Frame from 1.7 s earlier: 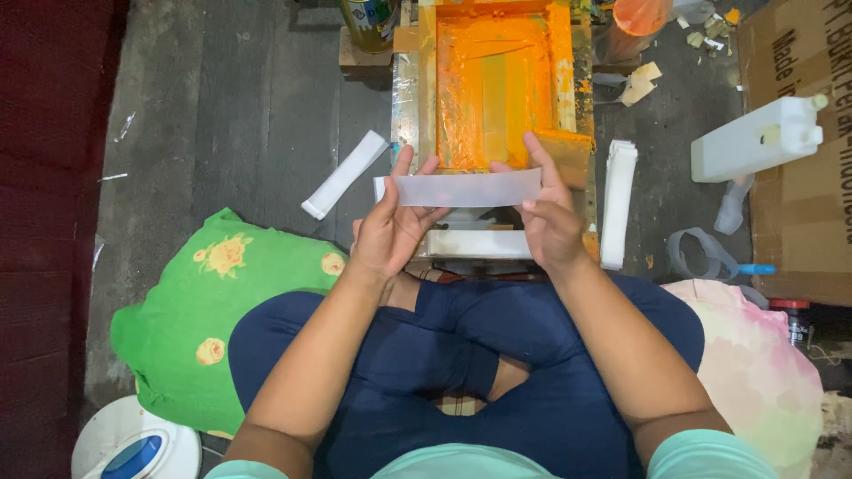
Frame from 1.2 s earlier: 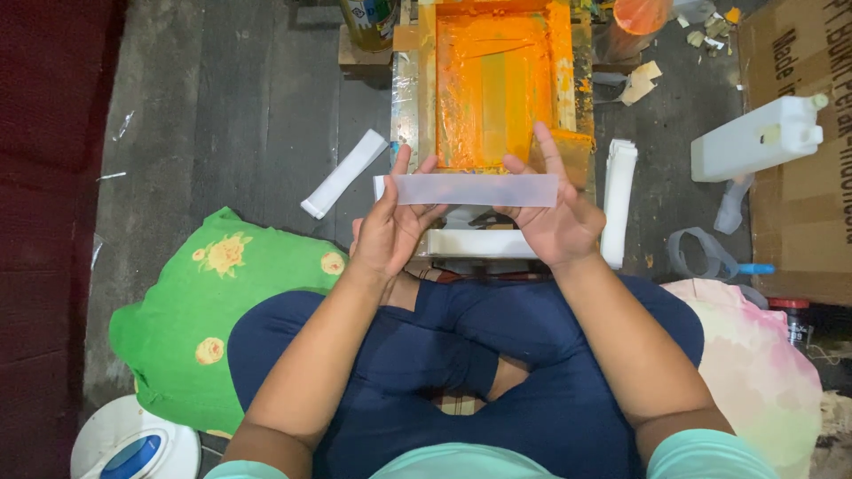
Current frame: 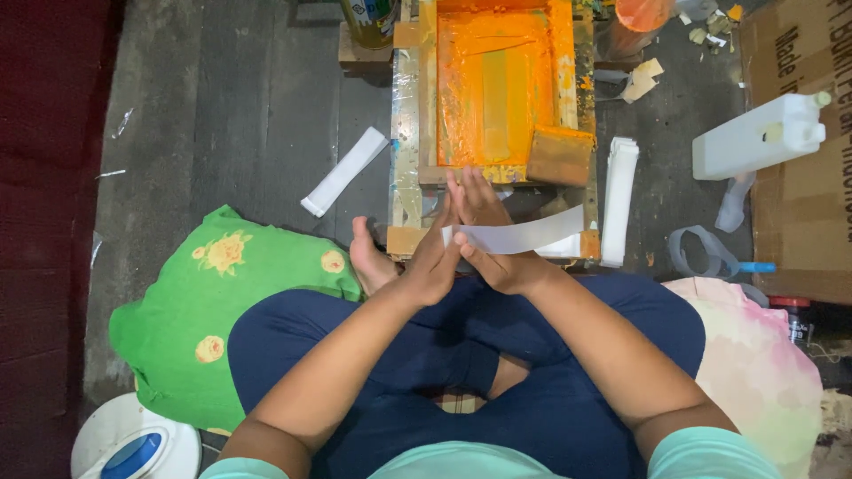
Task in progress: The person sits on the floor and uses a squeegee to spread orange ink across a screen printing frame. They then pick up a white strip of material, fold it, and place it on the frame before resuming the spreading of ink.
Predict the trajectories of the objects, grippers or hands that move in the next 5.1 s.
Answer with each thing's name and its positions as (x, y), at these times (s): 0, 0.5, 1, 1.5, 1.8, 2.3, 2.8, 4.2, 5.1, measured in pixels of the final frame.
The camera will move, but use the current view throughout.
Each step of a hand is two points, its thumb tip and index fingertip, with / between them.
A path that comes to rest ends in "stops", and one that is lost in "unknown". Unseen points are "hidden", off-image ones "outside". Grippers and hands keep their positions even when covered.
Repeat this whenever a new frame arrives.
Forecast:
translucent white strip: (515, 238) (524, 235) (510, 230) (472, 211) (451, 199) (441, 188) (447, 178) (401, 193) (412, 228)
left hand: (463, 225)/(459, 177) (466, 227)/(465, 179) (435, 209)/(452, 178) (405, 194)/(418, 168) (383, 189)/(399, 167) (373, 179)/(388, 159) (378, 179)/(391, 158) (419, 192)/(432, 170) (459, 214)/(479, 208)
right hand: (455, 241)/(448, 187) (463, 235)/(455, 187) (478, 226)/(468, 172) (488, 218)/(478, 163) (498, 210)/(488, 157) (519, 192)/(506, 146) (519, 179)/(508, 174) (482, 199)/(480, 205) (461, 227)/(466, 236)

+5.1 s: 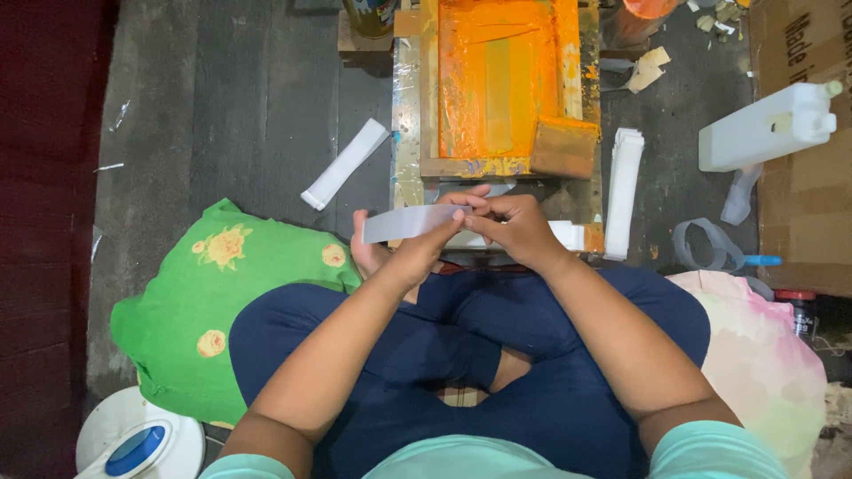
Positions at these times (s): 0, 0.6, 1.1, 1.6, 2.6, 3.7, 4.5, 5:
translucent white strip: (414, 221) (404, 216) (420, 213) (437, 206) (502, 178) (456, 158) (321, 152) (343, 165)
left hand: (462, 206)/(482, 200) (456, 199)/(474, 192) (456, 195)/(473, 183) (454, 193)/(470, 178) (443, 189)/(456, 175) (387, 179)/(380, 180) (284, 198)/(291, 184) (297, 202)/(306, 194)
right hand: (464, 220)/(469, 229) (481, 209)/(485, 220) (498, 198)/(503, 210) (515, 186)/(518, 193) (577, 156)/(580, 164) (526, 173)/(524, 173) (341, 124)/(324, 109) (367, 133)/(363, 121)

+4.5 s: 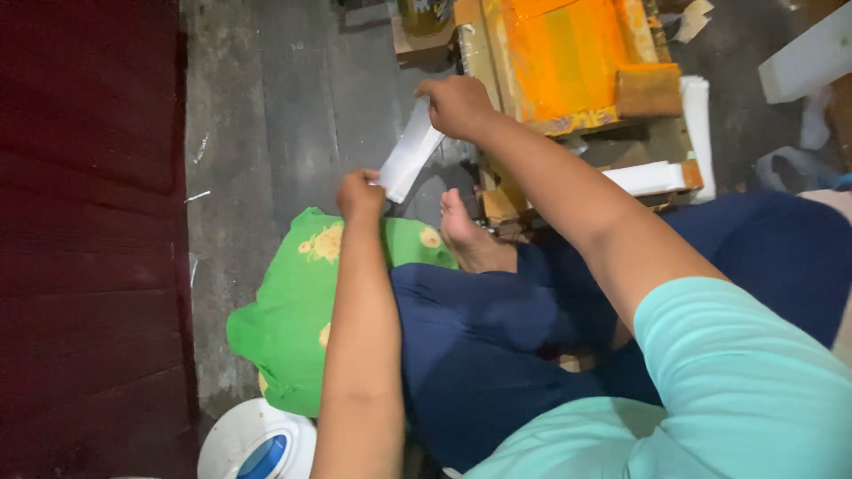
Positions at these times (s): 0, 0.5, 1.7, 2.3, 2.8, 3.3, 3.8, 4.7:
translucent white strip: (405, 144) (417, 157) (423, 154) stops
left hand: (376, 192)/(380, 179) (387, 194)/(392, 188) (402, 193)/(397, 176) (407, 192)/(397, 173) (413, 168)/(370, 134) (408, 147)/(364, 112) (451, 131)/(419, 90) (591, 244)/(615, 202)
right hand: (435, 104)/(416, 95) (443, 119)/(437, 110) (446, 132)/(437, 116) (441, 131)/(433, 110) (430, 124)/(414, 76) (424, 80)/(406, 29) (528, 79)/(556, 8) (659, 212)/(649, 151)

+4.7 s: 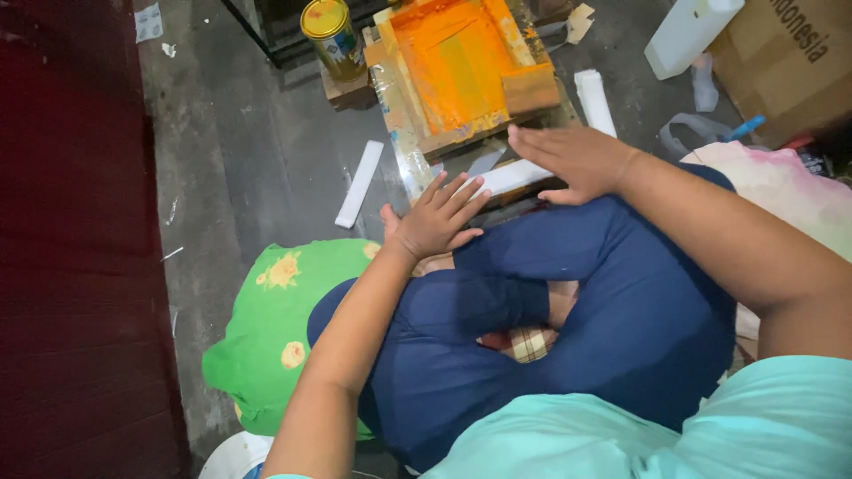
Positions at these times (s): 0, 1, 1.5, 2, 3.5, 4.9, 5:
translucent white strip: (509, 177) (509, 177) (501, 183) (499, 183) (487, 122) (450, 129) (441, 126)
left hand: (485, 232)/(491, 191) (463, 205)/(474, 187) (468, 207)/(467, 196) (467, 204)/(466, 201) (418, 136)/(422, 138) (389, 140)/(393, 143) (379, 135)/(387, 139)
right hand: (541, 193)/(511, 144) (551, 176)/(532, 165) (544, 180)/(546, 176) (550, 179)/(552, 179) (485, 114)/(473, 125) (487, 121)/(484, 127) (487, 115)/(482, 121)

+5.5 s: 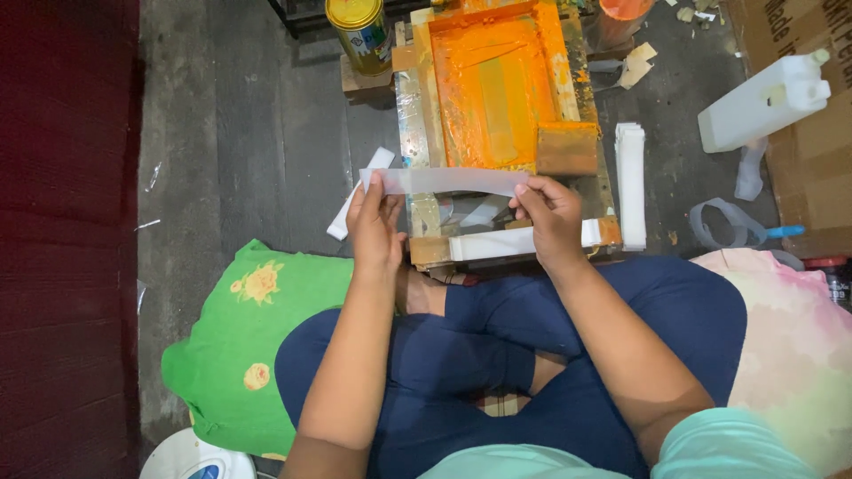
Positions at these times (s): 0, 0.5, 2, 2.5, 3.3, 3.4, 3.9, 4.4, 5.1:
translucent white strip: (446, 180) (437, 193) (448, 211) (448, 205) (506, 191) (504, 190) (494, 182) (489, 180) (500, 179)
left hand: (379, 173)/(383, 176) (443, 195)/(442, 165) (467, 203)/(492, 192) (444, 196)/(469, 183) (437, 194)/(454, 185) (434, 194)/(448, 186) (423, 192)/(429, 188) (424, 194)/(430, 189) (433, 194)/(431, 192)
right hand: (518, 187)/(515, 185) (505, 202)/(510, 194) (489, 214)/(497, 219) (521, 196)/(530, 200) (579, 175)/(586, 181) (578, 175)/(584, 178) (570, 173)/(571, 169) (573, 173)/(572, 168) (569, 172)/(575, 174)

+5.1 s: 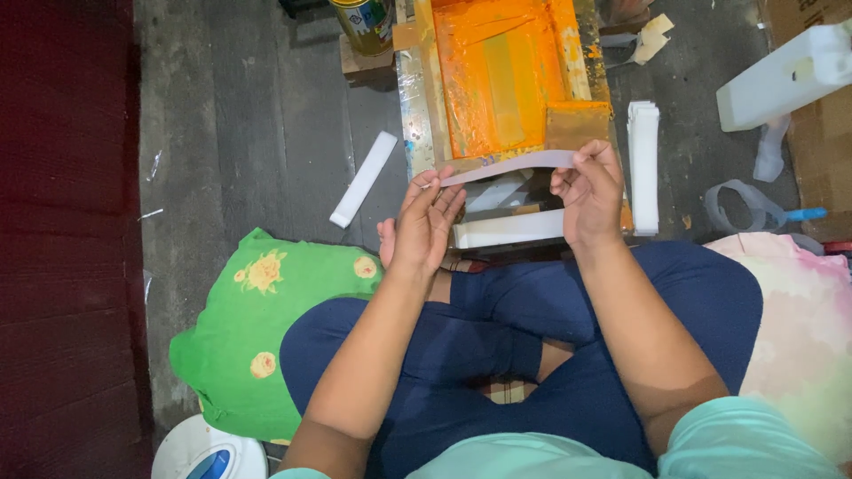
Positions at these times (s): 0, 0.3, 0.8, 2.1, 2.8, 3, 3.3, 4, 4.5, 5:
translucent white strip: (506, 164) (509, 170) (510, 170) (522, 170) (546, 181) (552, 185) (566, 187) (583, 190) (574, 192) (547, 193)
left hand: (436, 181)/(434, 178) (439, 186)/(434, 174) (437, 188)/(426, 154) (435, 183)/(441, 172) (457, 184)/(468, 190) (467, 187)/(475, 193) (485, 196)/(487, 200) (501, 207)/(501, 212) (497, 202)/(497, 209) (465, 196)/(468, 206)
right hand: (578, 156)/(584, 158) (572, 163)/(588, 147) (567, 160)/(553, 135) (566, 155)/(543, 141) (542, 162)/(523, 155) (532, 167)/(520, 158) (522, 175)/(514, 162) (504, 192)/(499, 183) (506, 192)/(502, 183) (509, 189)/(507, 176)

